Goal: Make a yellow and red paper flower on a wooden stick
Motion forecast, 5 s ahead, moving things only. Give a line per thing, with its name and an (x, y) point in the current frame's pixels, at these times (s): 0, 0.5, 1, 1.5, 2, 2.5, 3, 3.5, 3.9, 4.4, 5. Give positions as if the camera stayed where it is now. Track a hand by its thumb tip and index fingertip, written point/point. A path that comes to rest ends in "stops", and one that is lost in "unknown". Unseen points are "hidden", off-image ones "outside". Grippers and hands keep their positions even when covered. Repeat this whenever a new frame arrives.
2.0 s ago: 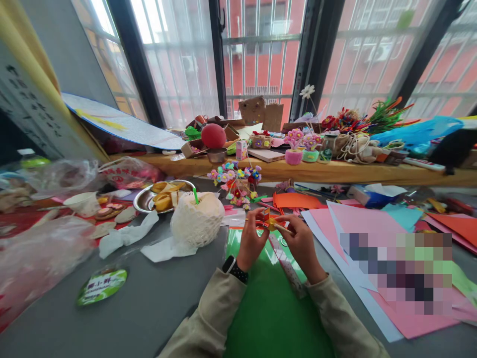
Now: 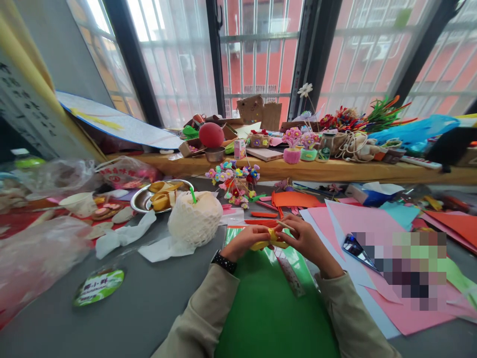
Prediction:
yellow and red paper flower: (271, 238) (274, 249) (268, 232) (269, 229) (271, 232) (271, 227) (271, 226) (271, 226) (269, 233) (267, 230) (271, 221)
thin wooden stick: (286, 234) (286, 231) (283, 224) (282, 226) (279, 230) (283, 236) (284, 237) (294, 221) (289, 222) (289, 225) (281, 225)
left hand: (273, 237)/(278, 238) (275, 247)/(282, 249) (272, 230)/(271, 229) (271, 227)/(271, 224) (274, 231)/(275, 227) (275, 229)/(274, 220) (273, 229)/(270, 215) (273, 228)/(273, 216) (272, 230)/(278, 227) (265, 222)/(276, 227) (274, 230)/(273, 220)
right hand: (279, 233)/(275, 232) (280, 240)/(280, 244) (279, 227)/(277, 225) (277, 228)/(273, 222) (276, 227)/(271, 221) (276, 225)/(273, 219) (274, 226)/(272, 223) (284, 219)/(283, 216) (281, 221)/(281, 219) (279, 226)/(280, 225) (279, 222)/(281, 223)

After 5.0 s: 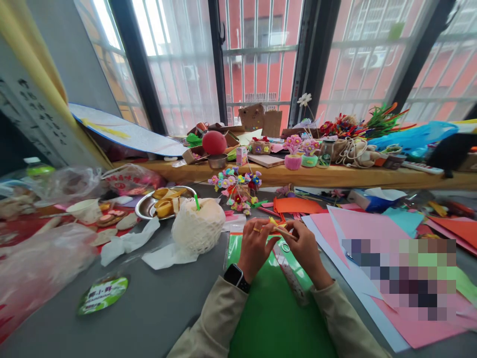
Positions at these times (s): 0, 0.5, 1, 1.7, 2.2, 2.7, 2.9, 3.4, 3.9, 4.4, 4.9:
yellow and red paper flower: (274, 228) (271, 227) (274, 231) (279, 244) (282, 237) (280, 235) (281, 234) (279, 236) (279, 234) (277, 232) (274, 234)
thin wooden stick: (284, 232) (282, 231) (282, 229) (284, 234) (289, 230) (288, 234) (289, 240) (290, 243) (291, 241) (291, 244) (286, 249)
left hand: (276, 237)/(276, 226) (272, 232)/(275, 225) (271, 229)/(275, 227) (276, 237)/(279, 236) (277, 234)/(277, 223) (277, 236)/(280, 228) (277, 240)/(280, 230) (276, 237)/(278, 229) (278, 236)/(279, 229) (278, 234)/(278, 228) (273, 237)/(275, 232)
right hand: (281, 228)/(283, 229) (277, 231)/(280, 230) (282, 232)/(277, 238) (279, 234)/(279, 233) (285, 228)/(285, 228) (282, 230)/(283, 228) (281, 231)/(282, 229) (280, 231)/(280, 232) (282, 233)/(282, 234) (283, 234)/(282, 233) (278, 237)/(278, 236)

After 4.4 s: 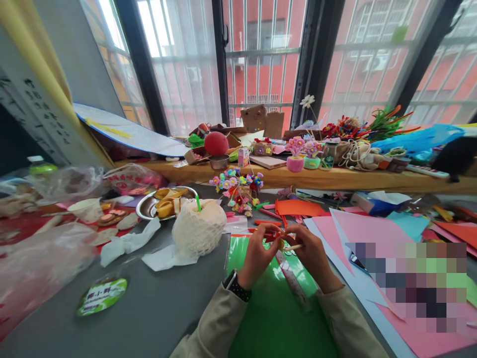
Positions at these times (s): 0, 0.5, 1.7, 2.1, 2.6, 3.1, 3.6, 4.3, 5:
yellow and red paper flower: (279, 236) (276, 238) (279, 251) stops
left hand: (281, 238)/(280, 232) (276, 240)/(277, 235) (282, 247)/(277, 242) (278, 246)/(275, 242) (275, 248)/(275, 243) (274, 247)/(275, 243) (274, 248)/(273, 245) (272, 249)/(273, 245) (274, 252)/(272, 246)
right hand: (286, 237)/(284, 236) (280, 241)/(280, 239) (280, 245)/(285, 246) (278, 243)/(282, 247) (280, 246)/(280, 246) (280, 246)/(277, 245) (283, 246)/(278, 244) (289, 251)/(282, 251) (286, 251)/(283, 252)

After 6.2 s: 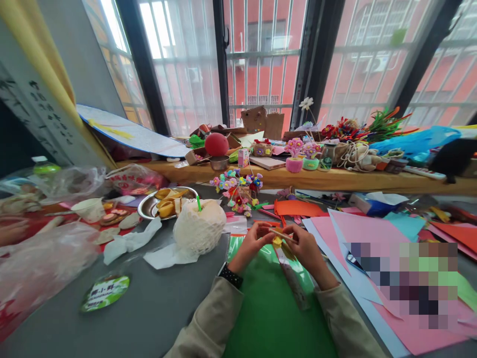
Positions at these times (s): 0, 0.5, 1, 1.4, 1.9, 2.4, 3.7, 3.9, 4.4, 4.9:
yellow and red paper flower: (279, 241) (277, 233) (279, 235) (281, 235) (275, 236) (277, 239) (277, 242) (278, 246) (279, 251) (277, 252)
thin wooden stick: (286, 238) (293, 230) (296, 231) (296, 233) (290, 237) (289, 239) (291, 248) (291, 245) (289, 243) (287, 241)
left hand: (275, 239)/(272, 229) (281, 241)/(278, 234) (280, 240)/(279, 233) (284, 243)/(281, 235) (279, 237)/(274, 228) (275, 235)/(273, 230) (277, 240)/(276, 236) (278, 241)/(274, 236) (282, 246)/(276, 242) (279, 245)/(274, 242)
right hand: (284, 238)/(283, 237) (288, 232)/(287, 222) (290, 230)/(287, 221) (287, 230)/(289, 224) (281, 232)/(285, 230) (284, 236)/(280, 237) (283, 240)/(280, 239) (279, 241)/(281, 239) (280, 242)/(284, 244) (278, 241)/(280, 243)

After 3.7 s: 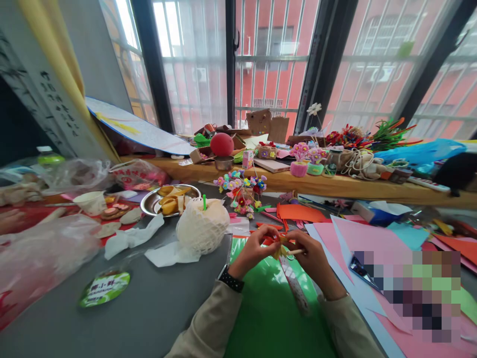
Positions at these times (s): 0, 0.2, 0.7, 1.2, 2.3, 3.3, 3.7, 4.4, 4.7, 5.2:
yellow and red paper flower: (281, 246) (281, 249) (282, 254) (280, 256) (279, 241) (280, 244) (281, 247) (282, 257) (282, 256) (280, 253)
thin wooden stick: (294, 252) (295, 249) (293, 246) (290, 245) (293, 238) (293, 247) (294, 244) (291, 251) (286, 249) (286, 249)
left hand: (282, 243)/(280, 239) (282, 244)/(278, 239) (286, 249)/(280, 245) (282, 248)/(278, 245) (284, 245)/(278, 228) (281, 240)/(277, 235) (284, 243)/(278, 239) (283, 251)/(278, 246) (282, 249)/(276, 245) (277, 246)/(273, 246)

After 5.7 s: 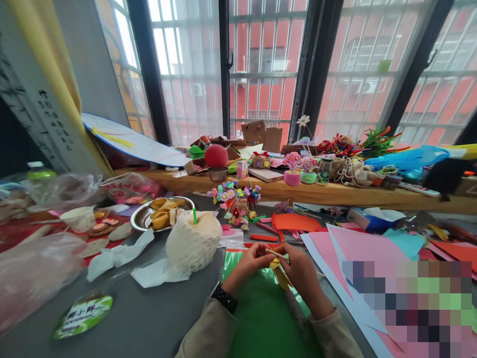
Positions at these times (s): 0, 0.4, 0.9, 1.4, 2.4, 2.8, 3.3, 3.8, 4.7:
yellow and red paper flower: (276, 262) (272, 257) (271, 258) (271, 254) (271, 251) (273, 248) (271, 249) (269, 250) (272, 252)
right hand: (279, 257)/(275, 256) (278, 251)/(274, 247) (277, 252)/(278, 255) (278, 250)/(275, 248) (279, 251)/(276, 247) stops

